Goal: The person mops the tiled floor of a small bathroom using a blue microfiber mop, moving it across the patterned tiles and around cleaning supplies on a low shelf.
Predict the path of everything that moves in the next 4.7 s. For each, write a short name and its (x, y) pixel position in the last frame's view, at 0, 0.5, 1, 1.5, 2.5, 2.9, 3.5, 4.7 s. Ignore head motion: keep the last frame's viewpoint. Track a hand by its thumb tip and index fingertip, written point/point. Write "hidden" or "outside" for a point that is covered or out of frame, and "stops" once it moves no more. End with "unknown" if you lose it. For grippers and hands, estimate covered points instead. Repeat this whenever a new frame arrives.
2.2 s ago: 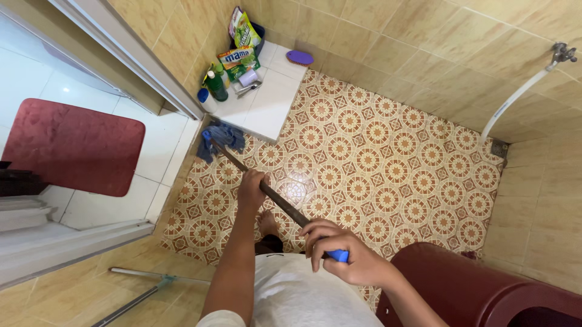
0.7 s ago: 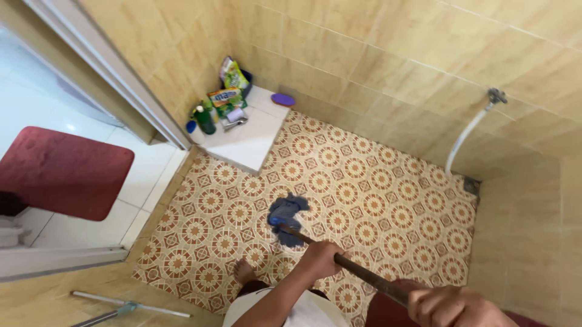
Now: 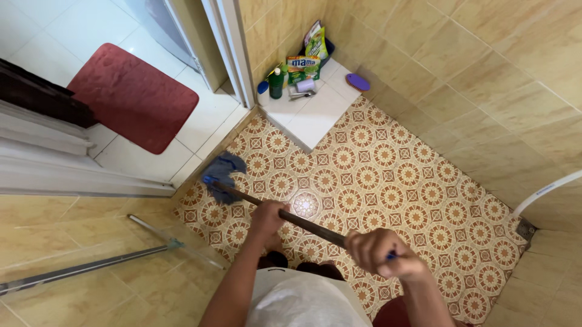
blue mop with brown handle: (252, 200) (306, 213) (421, 261) (393, 244) (291, 149) (332, 176) (409, 259) (236, 241)
left hand: (290, 207)/(282, 219) (352, 228)/(339, 235) (434, 287)/(415, 288) (405, 271)/(389, 278) (308, 169)/(297, 174) (358, 201)/(346, 209) (413, 281)/(394, 286) (272, 235)/(272, 235)
right hand: (382, 270)/(389, 272) (501, 308)/outside outside outside (352, 252)/(346, 265) (470, 296)/(452, 325) outside (362, 264)/(381, 280)

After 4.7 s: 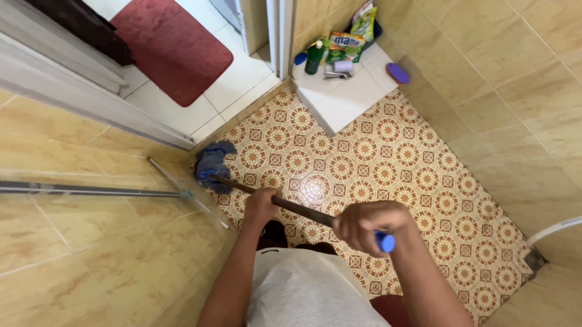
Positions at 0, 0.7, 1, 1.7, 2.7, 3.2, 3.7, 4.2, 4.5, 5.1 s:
blue mop with brown handle: (247, 189) (297, 191) (349, 206) (284, 199) (251, 190) (359, 218) (363, 212) (308, 173) (293, 165) (386, 229)
left hand: (279, 197)/(278, 196) (342, 196)/(328, 212) (385, 221)/(362, 234) (327, 200)/(322, 209) (302, 183)/(295, 198) (387, 242)/(368, 246) (384, 249)/(371, 250) (322, 200)/(327, 196) (304, 194)/(299, 191) (397, 271)/(388, 270)
right hand: (370, 229)/(383, 251) (488, 261)/(499, 314) outside (478, 316)/(462, 295) (402, 204)/(418, 270) outside outside (423, 306)/(419, 305) (380, 269)/(383, 288) outside

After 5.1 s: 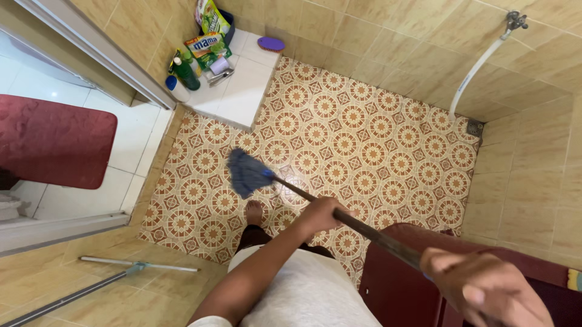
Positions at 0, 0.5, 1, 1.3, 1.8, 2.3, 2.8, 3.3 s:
blue mop with brown handle: (305, 194) (316, 192) (238, 158) (199, 146) (231, 143) (341, 160) (336, 173) (257, 198)
left hand: (350, 218)/(344, 221) (350, 220)/(345, 221) (281, 182)/(276, 189) (239, 163)/(236, 168) (280, 158)/(272, 169) (371, 186)/(360, 189) (370, 194)/(367, 194) (311, 188)/(310, 188)
right hand: (476, 293)/(496, 314) outside/(439, 325) (344, 251)/(364, 255) (273, 219)/(297, 230) (336, 194)/(359, 214) (437, 260)/(448, 264) (469, 255)/(473, 252) (436, 191)/(429, 173)

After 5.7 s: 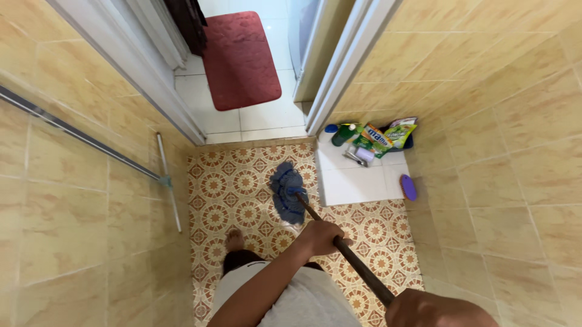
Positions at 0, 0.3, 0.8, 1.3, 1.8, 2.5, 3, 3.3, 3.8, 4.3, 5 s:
blue mop with brown handle: (314, 214) (268, 198) (201, 188) (216, 186) (299, 187) (281, 193) (220, 191) (206, 194) (270, 191) (328, 206) (266, 214)
left hand: (351, 243)/(332, 246) (312, 224)/(299, 232) (248, 204)/(241, 211) (263, 202)/(260, 203) (328, 217)/(329, 217) (325, 220)/(307, 229) (272, 207)/(264, 214) (247, 211)/(248, 210) (313, 202)/(303, 210) (355, 225)/(336, 233) (306, 229)/(304, 226)
right hand: outside/(443, 323) (382, 325)/(395, 300) (286, 297)/(298, 286) (295, 279)/(318, 284) outside outside (350, 291)/(354, 281) (306, 283)/(316, 276) (369, 287)/(389, 284) outside/(416, 316) (422, 296)/(419, 288)

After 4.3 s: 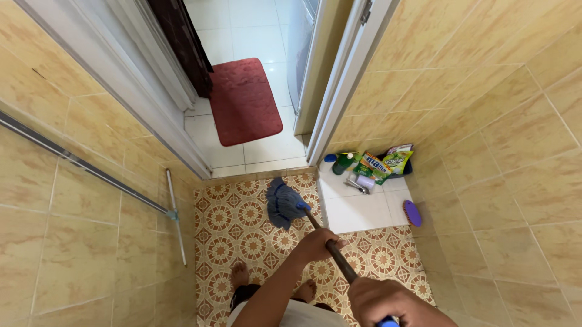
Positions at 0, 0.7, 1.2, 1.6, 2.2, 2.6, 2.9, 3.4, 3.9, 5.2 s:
blue mop with brown handle: (315, 223) (258, 235) (218, 237) (259, 234) (305, 245) (264, 246) (217, 248) (182, 251) (254, 261) (238, 281)
left hand: (346, 243)/(329, 252) (300, 250)/(298, 247) (269, 244)/(263, 242) (307, 237)/(307, 243) (348, 265)/(330, 276) (320, 262)/(309, 268) (275, 259)/(275, 258) (246, 251)/(241, 253) (301, 263)/(301, 262) (291, 279)/(288, 280)
right hand: outside/(392, 321) (397, 301)/(399, 295) (336, 255)/(344, 260) (371, 282)/(386, 284) outside outside/(399, 321) (349, 301)/(355, 294) (281, 280)/(291, 289) (357, 323)/outside outside

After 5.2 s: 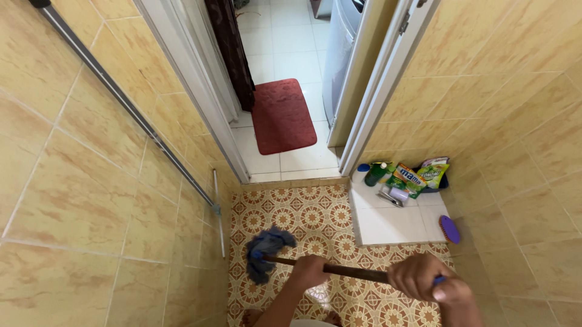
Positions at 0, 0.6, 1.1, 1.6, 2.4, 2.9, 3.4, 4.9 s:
blue mop with brown handle: (287, 262) (299, 254) (363, 258) (350, 263) (267, 262) (307, 262) (371, 270) (302, 269)
left hand: (331, 272)/(327, 274) (339, 264)/(334, 267) (396, 287)/(378, 294) (396, 296)/(374, 303) (308, 271)/(303, 273) (350, 264)/(341, 277) (381, 272)/(370, 277) (343, 267)/(341, 274)
right hand: (437, 296)/(435, 299) (435, 289)/(442, 295) outside outside (400, 284)/(401, 287) (445, 288)/(450, 292) (380, 316)/(402, 312) (435, 279)/(447, 286)

